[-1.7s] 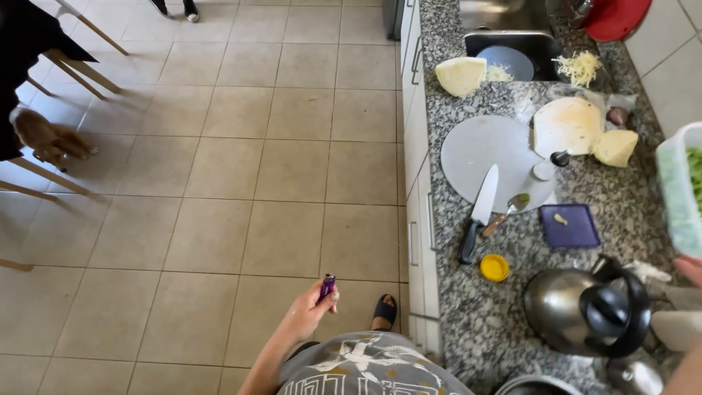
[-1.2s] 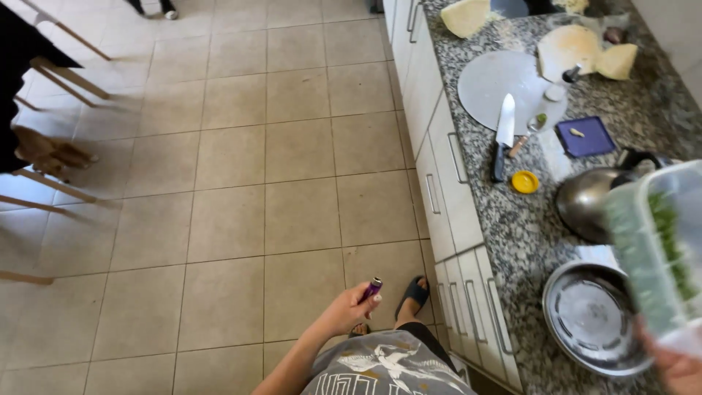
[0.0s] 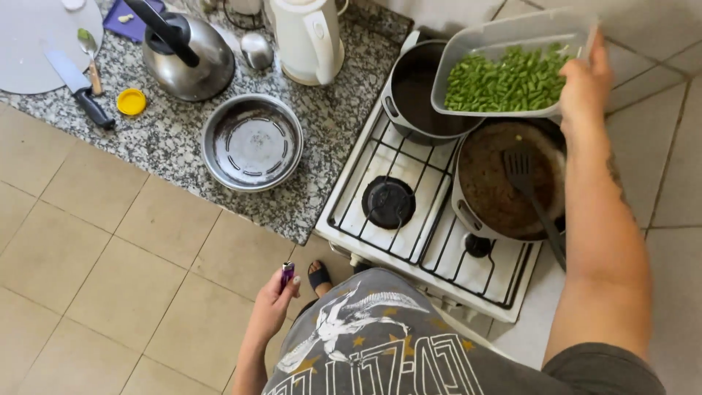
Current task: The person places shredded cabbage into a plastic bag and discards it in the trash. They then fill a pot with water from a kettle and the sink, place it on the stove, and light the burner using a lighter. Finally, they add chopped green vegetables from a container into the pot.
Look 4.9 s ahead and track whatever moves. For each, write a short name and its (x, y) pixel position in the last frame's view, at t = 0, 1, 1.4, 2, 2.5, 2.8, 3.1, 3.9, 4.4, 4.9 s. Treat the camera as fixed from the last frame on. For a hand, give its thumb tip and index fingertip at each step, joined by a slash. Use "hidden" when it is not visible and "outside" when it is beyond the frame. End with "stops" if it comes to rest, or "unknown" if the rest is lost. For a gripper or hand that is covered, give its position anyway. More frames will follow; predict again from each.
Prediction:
clear plastic container: (513, 66) (466, 46) (453, 50) (443, 66) (478, 45) (513, 49) (475, 46) (452, 81) (320, 187) (321, 212)
purple lighter: (287, 275) (276, 282) (276, 287) (271, 290) (271, 287) (273, 285) (281, 279) (268, 271) (232, 240) (247, 254)
chopped green vegetables: (507, 80) (446, 91) (423, 105) stops
left hand: (296, 277)/(297, 283) (285, 287)/(287, 293) (286, 290)/(287, 296) (281, 293)/(282, 303) (281, 292)/(282, 299) (283, 289)/(284, 295) (288, 284)/(288, 292) (287, 275)/(283, 276) (274, 250)/(253, 226) (286, 264)/(266, 244)
right hand: (570, 66)/(595, 21) (500, 23)/outside (468, 30)/outside (464, 71)/(425, 52) (524, 37)/outside (577, 54)/outside (517, 67)/(506, 26) (509, 86)/(535, 46) (380, 149)/(400, 105) (358, 195)/(354, 197)

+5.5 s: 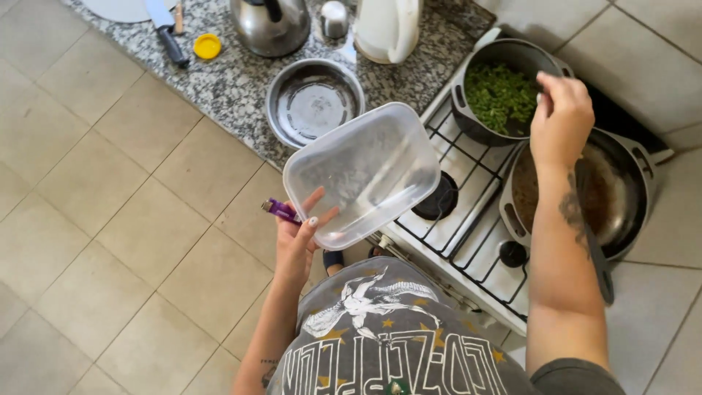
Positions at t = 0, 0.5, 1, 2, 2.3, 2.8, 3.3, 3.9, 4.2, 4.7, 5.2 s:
clear plastic container: (362, 176) (368, 206) (315, 224) outside outside outside outside stops
purple lighter: (282, 211) (284, 229) (234, 265) (38, 213) outside outside outside outside outside outside outside
left hand: (315, 218)/(302, 205) (311, 237)/(304, 223) (256, 270)/(254, 253) (45, 210)/(58, 210) outside/(10, 134) outside outside outside outside/(16, 57) (3, 84)/(50, 96) (49, 159)/(77, 179)
right hand: (545, 96)/(538, 79) (432, 188)/(416, 180) (368, 189)/(372, 185) outside outside outside outside outside (6, 11)/(5, 12) outside outside

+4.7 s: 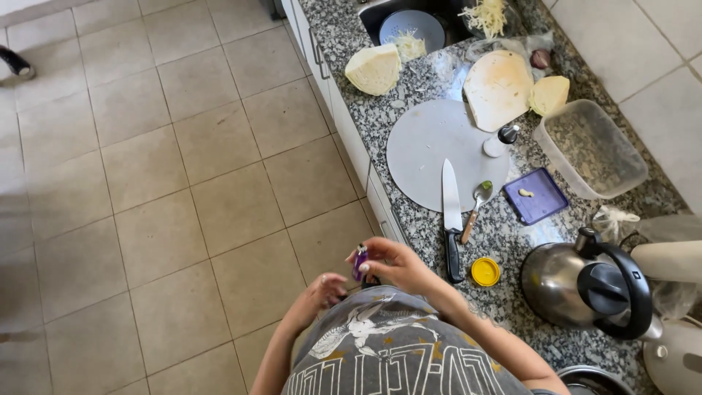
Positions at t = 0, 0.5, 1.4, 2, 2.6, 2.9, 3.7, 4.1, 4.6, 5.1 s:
purple lighter: (360, 262) (369, 245) (358, 247) outside outside outside outside hidden hidden hidden
left hand: (327, 279)/(345, 286) (295, 314)/(299, 330) (286, 356)/(293, 373) outside outside outside outside outside outside (155, 350)/(160, 338)
right hand: (363, 268)/(353, 258) (370, 247)/(365, 240) (355, 247)/(353, 244) outside outside outside outside outside outside (189, 371)/(190, 360)

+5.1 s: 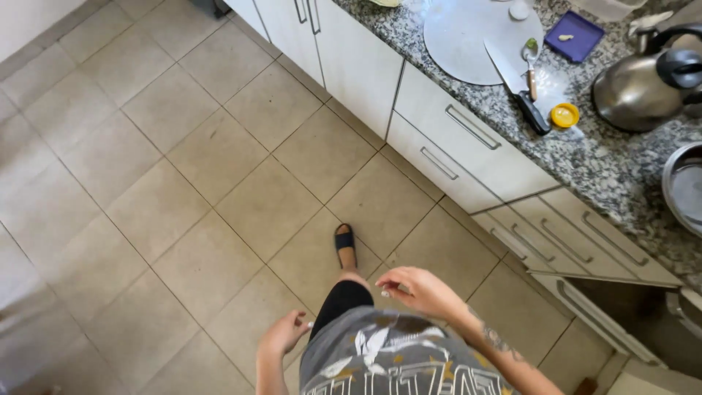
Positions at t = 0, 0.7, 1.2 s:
left hand: (311, 322)/(304, 316) (302, 106)/(302, 104) outside
right hand: (385, 292)/(378, 286) (360, 63)/(358, 58) outside

